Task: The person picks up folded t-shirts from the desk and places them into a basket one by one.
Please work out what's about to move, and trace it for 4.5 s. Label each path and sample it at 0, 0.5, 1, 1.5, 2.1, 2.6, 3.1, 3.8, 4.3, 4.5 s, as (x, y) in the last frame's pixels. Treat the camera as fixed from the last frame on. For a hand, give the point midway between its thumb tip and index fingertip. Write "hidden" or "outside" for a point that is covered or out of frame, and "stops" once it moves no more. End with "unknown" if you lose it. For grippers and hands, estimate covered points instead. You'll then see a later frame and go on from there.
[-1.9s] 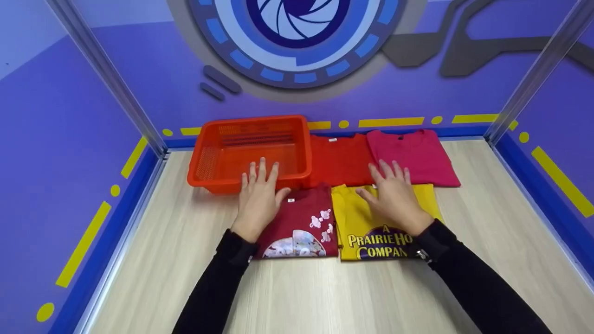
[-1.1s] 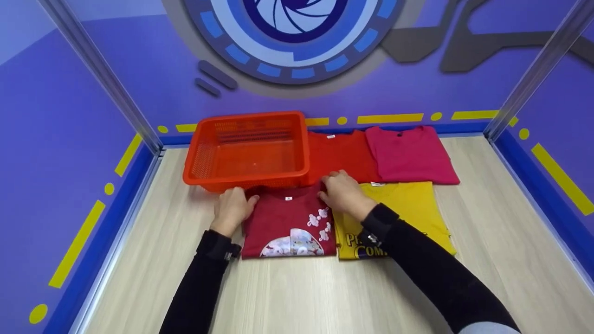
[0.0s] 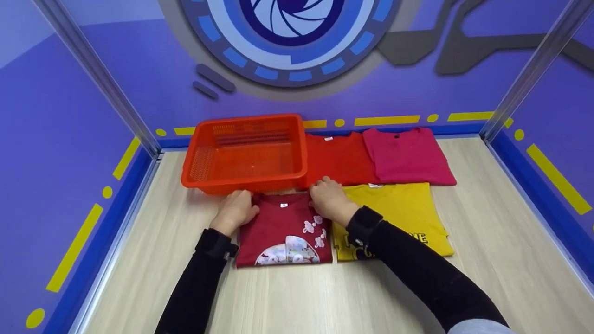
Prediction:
dark red printed t-shirt: (285, 229) (286, 229) (287, 226) (288, 216) (287, 188) (271, 188) (237, 159) (244, 162) (246, 168) (246, 168)
left hand: (256, 211) (259, 208) (256, 204) (254, 197) (247, 176) (230, 165) (196, 131) (214, 143) (217, 155) (218, 158)
right hand: (316, 202) (318, 202) (322, 198) (327, 193) (330, 171) (319, 177) (285, 140) (281, 142) (282, 158) (282, 160)

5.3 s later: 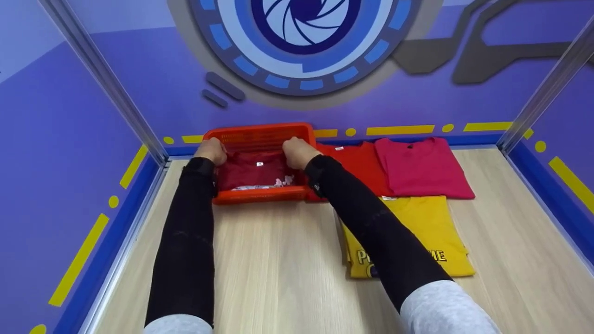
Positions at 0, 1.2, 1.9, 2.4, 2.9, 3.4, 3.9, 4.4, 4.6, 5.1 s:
yellow printed t-shirt: (415, 229) (415, 229) (401, 237) (387, 242) (344, 250) (339, 252) stops
left hand: (228, 161) (270, 153) (367, 247) (350, 248) (314, 247) (295, 225) (295, 217) (297, 218) (299, 215) (292, 215)
right hand: (294, 163) (289, 161) (425, 223) (408, 230) (371, 234) (378, 210) (371, 211) (371, 209) (373, 209) (379, 201)

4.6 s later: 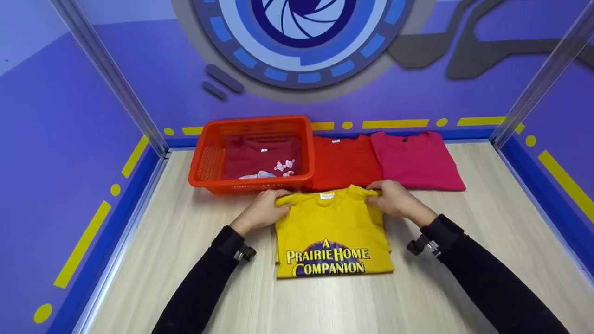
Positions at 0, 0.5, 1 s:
yellow printed t-shirt: (330, 233) (330, 225) (320, 176)
left hand: (296, 205) (289, 204) (272, 174)
right hand: (367, 199) (373, 191) (378, 166)

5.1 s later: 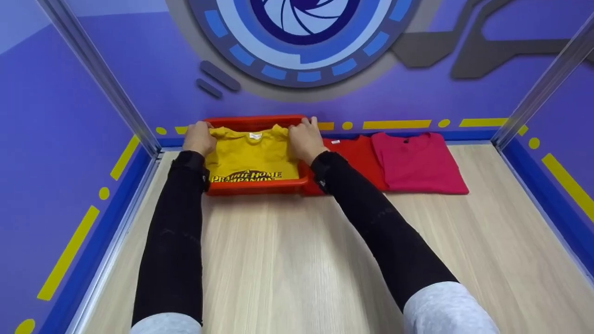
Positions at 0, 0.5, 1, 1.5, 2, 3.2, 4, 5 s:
bright red t-shirt: (357, 158) (357, 158) (357, 158) (357, 158) (344, 165) (341, 166) (342, 166) (338, 173)
left hand: (217, 139) (228, 135) (244, 176) (298, 180) (340, 189) (340, 192) (348, 192) (353, 204)
right hand: (296, 147) (292, 144) (276, 180) (307, 169) (369, 187) (367, 197) (370, 184) (366, 187)

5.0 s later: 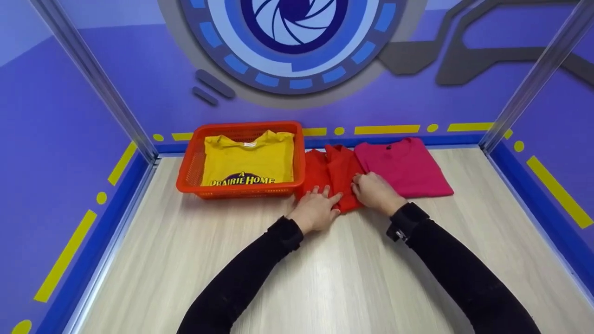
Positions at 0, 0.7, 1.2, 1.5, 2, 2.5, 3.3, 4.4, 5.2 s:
bright red t-shirt: (329, 176) (329, 213) (332, 222) (329, 233) (328, 238) (328, 238) (325, 239) (250, 171) (238, 158)
left hand: (344, 206) (336, 237) (317, 230) (307, 243) (291, 216) (298, 217) (293, 211) (211, 148) (202, 129)
right hand: (357, 190) (354, 212) (348, 215) (354, 222) (361, 209) (357, 207) (357, 205) (307, 150) (282, 134)

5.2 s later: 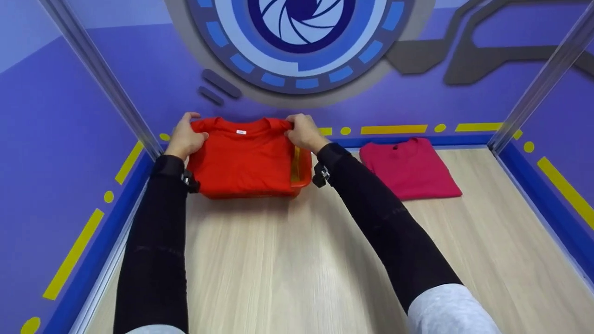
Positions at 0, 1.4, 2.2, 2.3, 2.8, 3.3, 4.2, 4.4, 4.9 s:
pink t-shirt: (410, 170) (410, 170) (410, 170) (410, 170) (402, 169) (368, 171) (345, 184) (346, 192) (344, 219)
left hand: (208, 129) (238, 147) (283, 183) (298, 191) (330, 219) (335, 207) (334, 198) (334, 207) (330, 236)
right hand: (288, 133) (284, 157) (295, 181) (317, 175) (417, 175) (384, 184) (367, 192) (368, 199) (369, 225)

